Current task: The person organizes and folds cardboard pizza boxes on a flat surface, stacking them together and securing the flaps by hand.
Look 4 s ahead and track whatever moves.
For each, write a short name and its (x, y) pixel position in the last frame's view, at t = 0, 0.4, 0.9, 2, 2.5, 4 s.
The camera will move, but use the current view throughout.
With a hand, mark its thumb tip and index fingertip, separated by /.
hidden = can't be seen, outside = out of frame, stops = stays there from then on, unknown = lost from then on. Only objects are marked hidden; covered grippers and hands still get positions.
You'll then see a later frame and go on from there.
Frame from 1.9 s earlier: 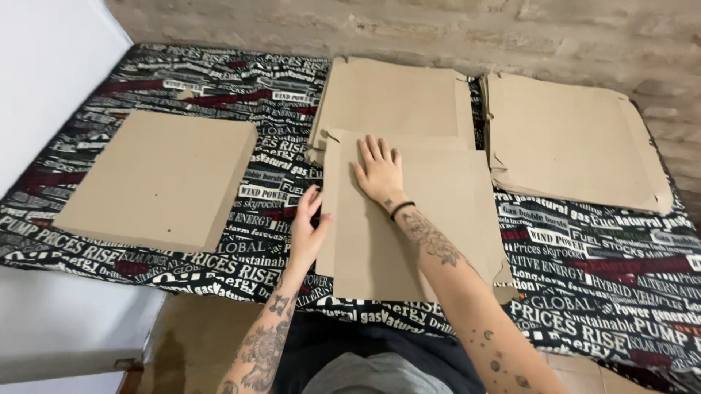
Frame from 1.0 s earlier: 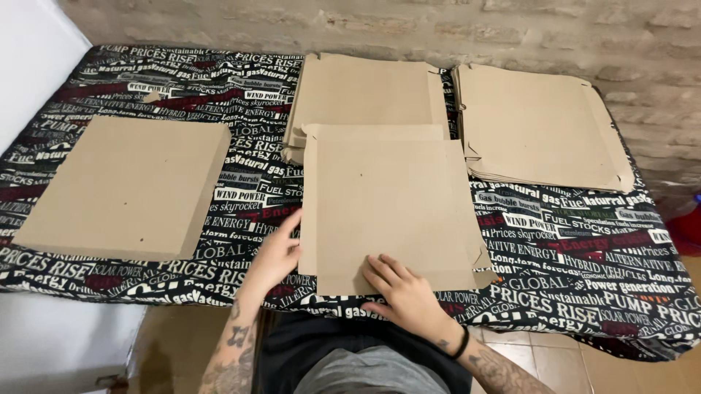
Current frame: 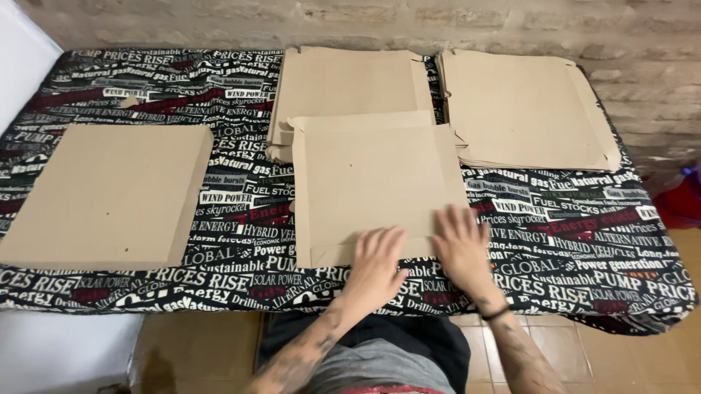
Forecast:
brown cardboard pizza box half: (379, 186) (386, 188) (395, 193) (399, 189) (446, 212) (459, 208)
left hand: (405, 269)/(402, 230) (417, 246)/(402, 249) (343, 277)/(354, 272) (361, 258)/(348, 242) (300, 232)/(294, 218) (317, 212)/(326, 214)
right hand: (427, 239)/(431, 213) (499, 254)/(486, 234) (421, 234)/(425, 239) (414, 242)/(426, 224) (510, 210)/(529, 165) (474, 230)/(531, 150)

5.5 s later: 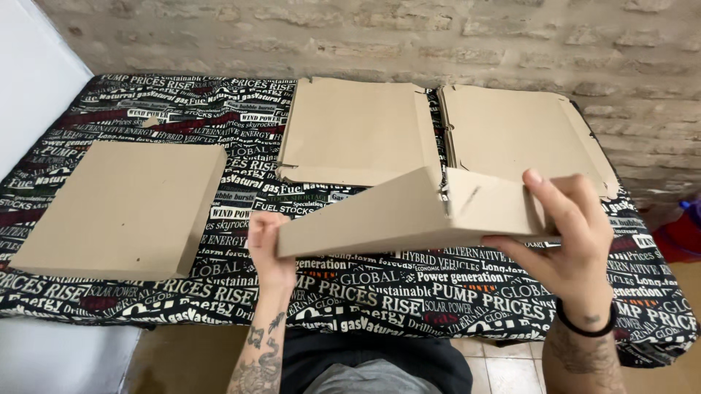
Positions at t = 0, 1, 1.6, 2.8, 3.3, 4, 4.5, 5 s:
brown cardboard pizza box half: (422, 219) (410, 290) (392, 133) (355, 107) (335, 112) stops
brown cardboard pizza box half with notched edges: (520, 134) (520, 134) (520, 134) (520, 133) (543, 128) (435, 203) (367, 263) (378, 251)
left hand: (277, 225)/(275, 225) (362, 386)/(347, 392) (315, 209)/(317, 220) (310, 155)/(307, 153) (294, 161)/(293, 151) (364, 260)/(350, 229) (318, 257)/(312, 232) (318, 246)/(303, 223)
right hand: (494, 238)/(542, 175) (526, 345)/(524, 279) (451, 205)/(456, 176) (474, 178)/(474, 169) (554, 150)/(560, 132) (549, 286)/(550, 298) (464, 309)/(455, 275) (444, 211)/(442, 188)

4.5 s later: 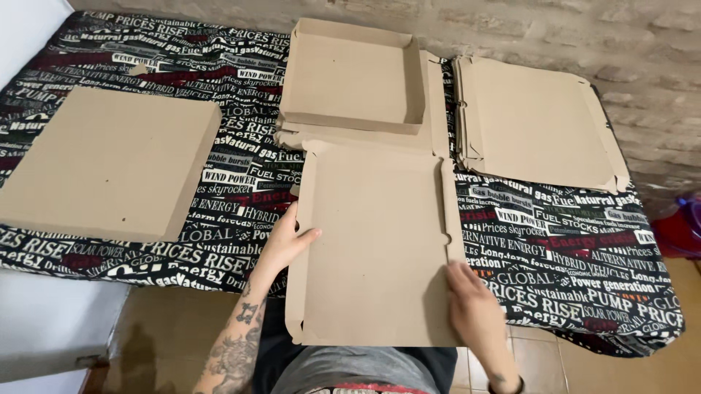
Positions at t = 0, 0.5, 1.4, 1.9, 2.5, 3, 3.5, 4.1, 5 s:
brown cardboard pizza box half with notched edges: (375, 246) (388, 234) (387, 237) (387, 248) (395, 240) (393, 236) (417, 241) (488, 249) (442, 219)
left hand: (318, 232)/(312, 205) (318, 220)/(303, 195) (320, 218)/(295, 178) (321, 211)/(295, 174) (367, 239)/(357, 197) (286, 286)/(294, 240) (412, 328)/(423, 287) (356, 257)/(346, 257) (375, 303)/(377, 261)
right hand: (462, 294)/(457, 260) (452, 194)/(452, 169) (415, 168)/(429, 160) (313, 234)/(315, 196) (341, 320)/(337, 301) (354, 308)/(363, 292) (444, 291)/(461, 260) (536, 330)/(569, 298) (410, 263)/(430, 216)

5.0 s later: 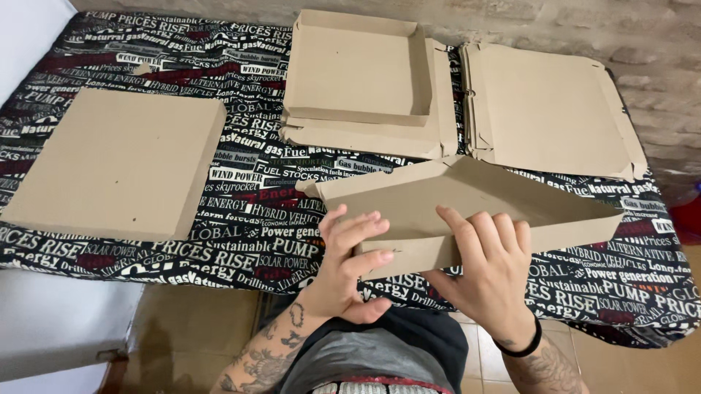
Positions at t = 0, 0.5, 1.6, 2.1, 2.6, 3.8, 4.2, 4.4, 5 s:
brown cardboard pizza box half with notched edges: (455, 213) (468, 219) (469, 253) (491, 256) (511, 265) (475, 230) (477, 231) (450, 237) (481, 236)
left hand: (388, 299)/(388, 257) (388, 276)/(376, 233) (440, 299)/(457, 289) (400, 294)/(431, 269) (342, 267)/(328, 245) (381, 288)/(384, 239) (286, 251)/(280, 237) (305, 220)/(300, 204) (373, 256)/(384, 258)
right hand: (421, 258)/(442, 209) (425, 274)/(463, 216) (493, 280)/(527, 234) (454, 289)/(476, 231) unknown

